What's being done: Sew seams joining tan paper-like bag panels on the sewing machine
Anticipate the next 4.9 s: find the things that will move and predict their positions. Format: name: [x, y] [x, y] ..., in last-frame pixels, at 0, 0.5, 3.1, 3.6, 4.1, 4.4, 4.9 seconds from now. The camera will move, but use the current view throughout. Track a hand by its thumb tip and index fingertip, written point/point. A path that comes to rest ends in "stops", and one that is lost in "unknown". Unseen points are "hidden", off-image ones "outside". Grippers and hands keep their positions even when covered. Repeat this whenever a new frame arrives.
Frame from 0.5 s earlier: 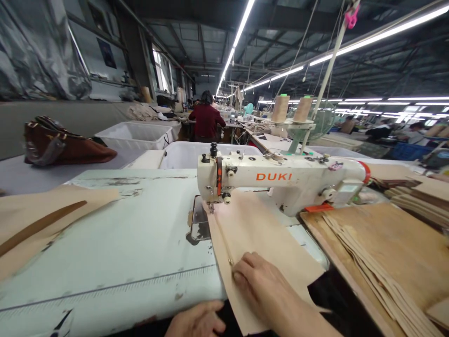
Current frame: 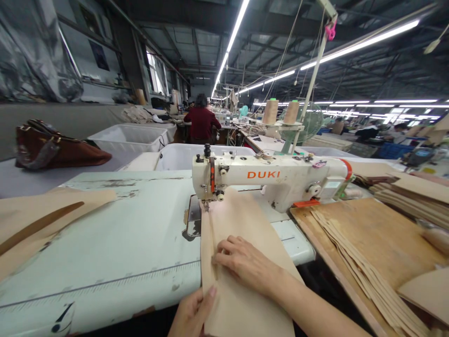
tan bag panel with zipper: [242, 257] [246, 253] [235, 223] [237, 220] [238, 218] [240, 218] [238, 213]
left hand: [219, 287]/[224, 297] [220, 296]/[222, 315] [201, 243]/[210, 220] [198, 233]/[211, 216] [198, 238]/[207, 216] [196, 245]/[215, 236] [199, 248]/[213, 231]
right hand: [223, 261]/[218, 265] [231, 312]/[215, 276] unknown

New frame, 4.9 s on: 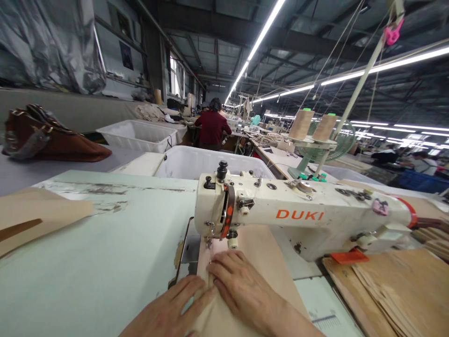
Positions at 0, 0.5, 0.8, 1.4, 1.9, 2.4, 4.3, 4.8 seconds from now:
tan bag panel with zipper: [256, 267] [251, 264] [244, 280] [251, 276] [247, 255] [247, 248] [239, 280] [258, 299]
left hand: [191, 325]/[217, 298] [189, 309]/[214, 286] [192, 307]/[218, 288] [191, 317]/[217, 291] [193, 307]/[220, 282] [195, 287]/[219, 262] [200, 282]/[214, 256] [200, 293]/[213, 261]
right hand: [218, 283]/[207, 277] [221, 263]/[212, 263] [216, 253]/[217, 246] [220, 262]/[216, 259] [225, 283]/[210, 273] [225, 272]/[208, 256] [257, 248]/[257, 245] [222, 268]/[214, 249]

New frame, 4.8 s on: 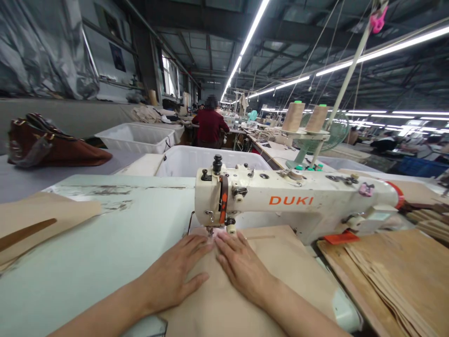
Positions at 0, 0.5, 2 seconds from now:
tan bag panel with zipper: [256, 276] [256, 253] [254, 258]

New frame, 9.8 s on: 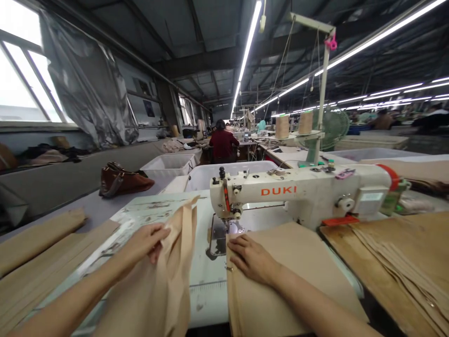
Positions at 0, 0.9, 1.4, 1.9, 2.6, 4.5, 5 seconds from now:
tan slotted bag panel: [158, 271] [209, 281] [167, 261] [79, 218] stops
tan slotted bag panel: hidden [171, 283] [171, 283] [171, 283] [177, 276] [183, 285] hidden
left hand: [180, 233]/[167, 243] [202, 260]/[206, 258] unknown
right hand: [233, 258]/[226, 245] [218, 261]/[226, 246] [215, 264]/[224, 243] [216, 261]/[223, 242] [218, 258]/[223, 242] stops

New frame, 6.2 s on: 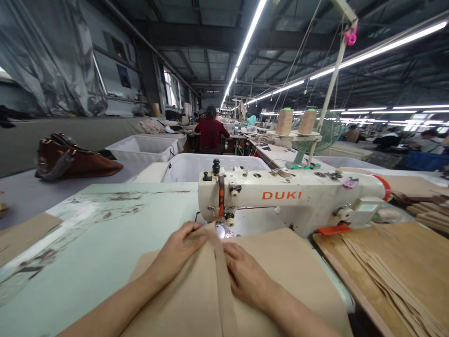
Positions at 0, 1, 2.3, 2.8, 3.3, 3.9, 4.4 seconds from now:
tan lining panel with zipper edge: [284, 281] [285, 283] [279, 277] [278, 274] [278, 264] [273, 253] [274, 254]
tan slotted bag panel: [186, 295] [183, 294] [168, 278] [167, 271] [175, 256] [173, 240] [173, 242]
left hand: [203, 241]/[206, 234] [209, 266]/[211, 244] [214, 281]/[217, 251] [211, 281]/[217, 250] [212, 275]/[218, 244] unknown
right hand: [222, 274]/[210, 262] [226, 290]/[211, 264] [223, 256]/[215, 249] [223, 261]/[212, 249] [225, 253]/[215, 243] [224, 248]/[214, 236] [223, 247]/[214, 234]

